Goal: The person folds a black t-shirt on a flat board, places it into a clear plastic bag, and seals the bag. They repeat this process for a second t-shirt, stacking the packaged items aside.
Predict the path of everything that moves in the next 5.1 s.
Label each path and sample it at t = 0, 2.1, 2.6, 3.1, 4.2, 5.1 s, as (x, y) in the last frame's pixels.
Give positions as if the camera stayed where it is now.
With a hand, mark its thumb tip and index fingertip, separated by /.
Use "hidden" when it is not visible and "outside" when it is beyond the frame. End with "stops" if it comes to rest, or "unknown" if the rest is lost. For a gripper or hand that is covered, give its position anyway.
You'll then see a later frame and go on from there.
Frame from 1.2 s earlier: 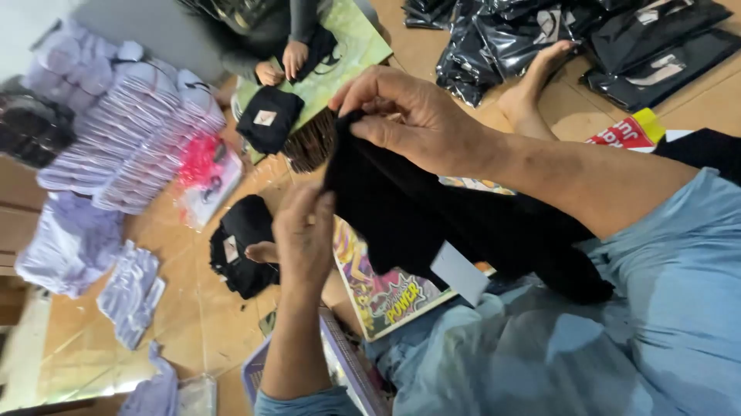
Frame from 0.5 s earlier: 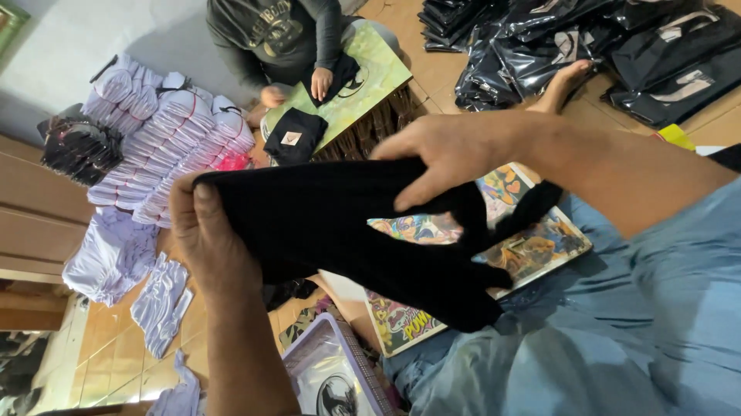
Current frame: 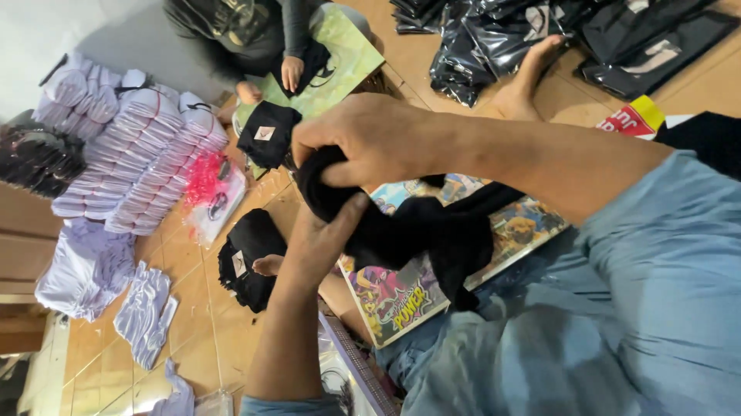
black t-shirt: (399, 225) (378, 279) (402, 216) (328, 139) (451, 238) (446, 239)
right hand: (328, 177)/(309, 168) (538, 243)/(520, 221) (499, 87)/(482, 82) (491, 90)/(484, 81) (653, 213)/(642, 208) (489, 196)/(482, 177)

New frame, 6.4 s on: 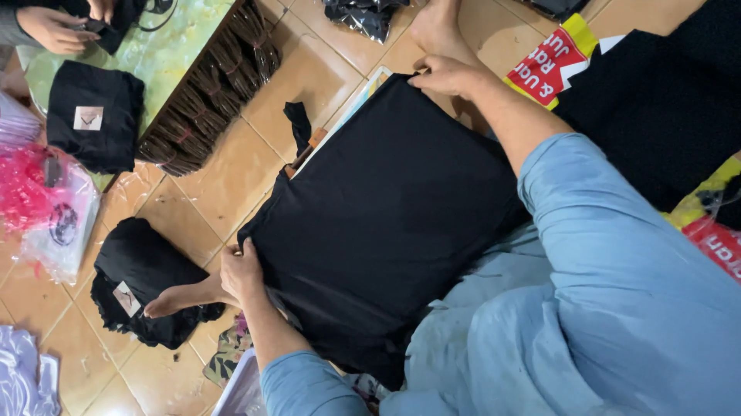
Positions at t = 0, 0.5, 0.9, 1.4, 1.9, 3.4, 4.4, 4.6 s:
black t-shirt: (382, 220) (382, 217) (391, 223) (388, 230) (385, 234) (384, 230) (397, 228) (397, 229)
left hand: (245, 241)/(243, 251) (234, 254)/(237, 250) (249, 287)/(252, 281) (274, 292)/(275, 281) (277, 287)/(279, 284) (270, 290)/(275, 287) (277, 289)/(275, 291) (268, 286)/(271, 293)
right hand: (408, 81)/(414, 65) (413, 61)/(400, 54) (437, 69)/(433, 76) (417, 70)/(401, 74) (272, 205)/(274, 195) (454, 236)/(440, 219) (472, 153)/(464, 143) (473, 122)/(463, 115)

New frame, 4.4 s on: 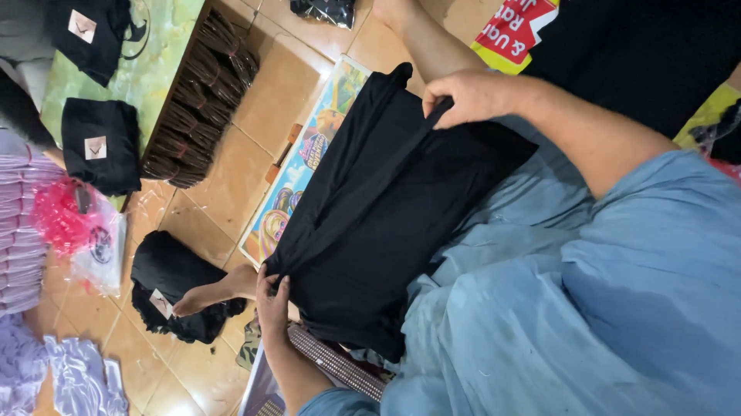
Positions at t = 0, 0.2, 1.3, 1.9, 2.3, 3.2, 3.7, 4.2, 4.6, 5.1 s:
black t-shirt: (382, 208) (382, 209) (362, 214) (364, 216) (381, 199) (365, 209) (354, 208) (354, 202) (357, 200) (358, 197)
left hand: (284, 279)/(283, 281) (276, 277)/(280, 283) (295, 298)/(273, 291) (371, 367)/(361, 368) (369, 347)/(374, 354) (358, 373)/(366, 353) (352, 388)/(360, 363) (300, 343)/(314, 317) (310, 325)/(325, 303) (318, 334)/(328, 312)
right hand: (437, 125)/(428, 116) (432, 94)/(422, 88) (362, 146)/(341, 111) (371, 187)/(347, 161) (443, 118)/(437, 109) (519, 129)/(512, 125) (472, 104)/(470, 99) (440, 92)/(450, 88) (444, 96)/(463, 98) (387, 250)/(388, 251)

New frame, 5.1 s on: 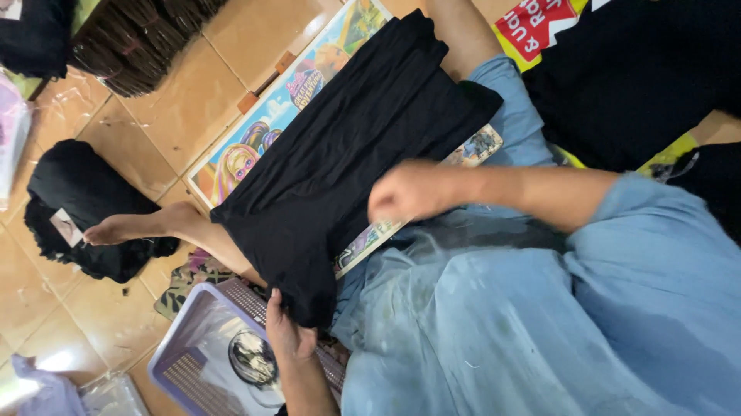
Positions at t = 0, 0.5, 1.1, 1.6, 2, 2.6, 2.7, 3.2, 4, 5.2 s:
left hand: (275, 290)/(288, 269) (254, 281)/(264, 273) (253, 280)/(274, 289) (257, 276)/(273, 284) (256, 273)/(277, 282) (258, 272)/(278, 279) (259, 272)/(277, 279) (261, 272)/(276, 277) stops
right hand: (377, 215)/(375, 216) (313, 271)/(305, 272) (449, 82)/(438, 79) (460, 70)/(458, 63) (353, 183)/(339, 175) (342, 183)/(339, 174) (338, 172)/(339, 167) (367, 224)/(358, 224) (484, 82)/(482, 62) (434, 49)/(436, 53)

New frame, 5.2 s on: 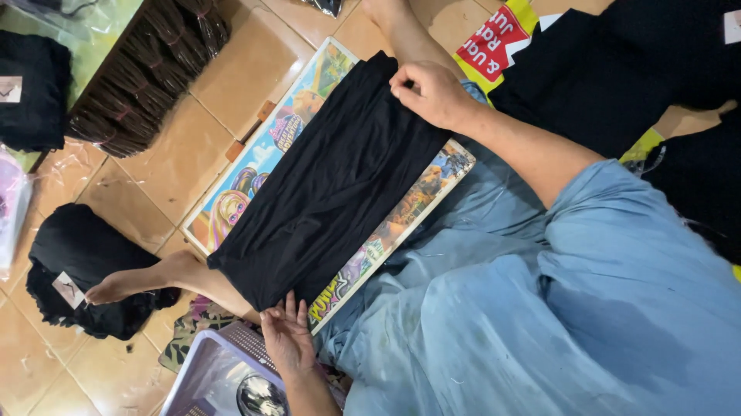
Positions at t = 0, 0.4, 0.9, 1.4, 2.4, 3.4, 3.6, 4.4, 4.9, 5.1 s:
black t-shirt: (330, 185) (329, 185) (330, 185) (333, 185) (319, 196) (321, 195) (321, 195) (314, 201) (318, 194) (319, 195)
right hand: (395, 88)/(398, 90) (390, 88)/(389, 83) (397, 90)/(403, 73) (390, 86)/(397, 85) (367, 136)/(360, 115) (358, 108)/(367, 82) (348, 137)/(347, 90) (354, 160)/(334, 119) (360, 110)/(367, 79) (360, 129)/(368, 101)

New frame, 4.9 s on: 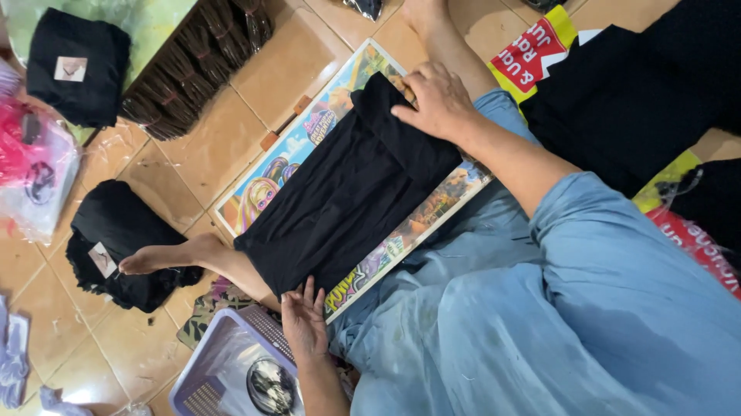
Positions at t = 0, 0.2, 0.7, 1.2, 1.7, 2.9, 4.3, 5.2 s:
black t-shirt: (345, 187) (346, 188) (370, 178) (357, 191) (343, 210) (351, 206) (350, 217) (341, 238)
left hand: (284, 295)/(298, 300) (290, 293)/(297, 290) (318, 263)/(320, 244) (354, 217)/(359, 195) (323, 223)/(312, 209) (328, 257)/(307, 255) (340, 262)/(307, 227) (349, 240)/(319, 234)
right hand: (393, 109)/(402, 80) (392, 128)/(401, 101) (458, 89)/(455, 60) (409, 147)/(392, 107) (376, 205)/(350, 176) (302, 213)/(293, 188) (339, 196)/(322, 165) (339, 242)/(321, 222)

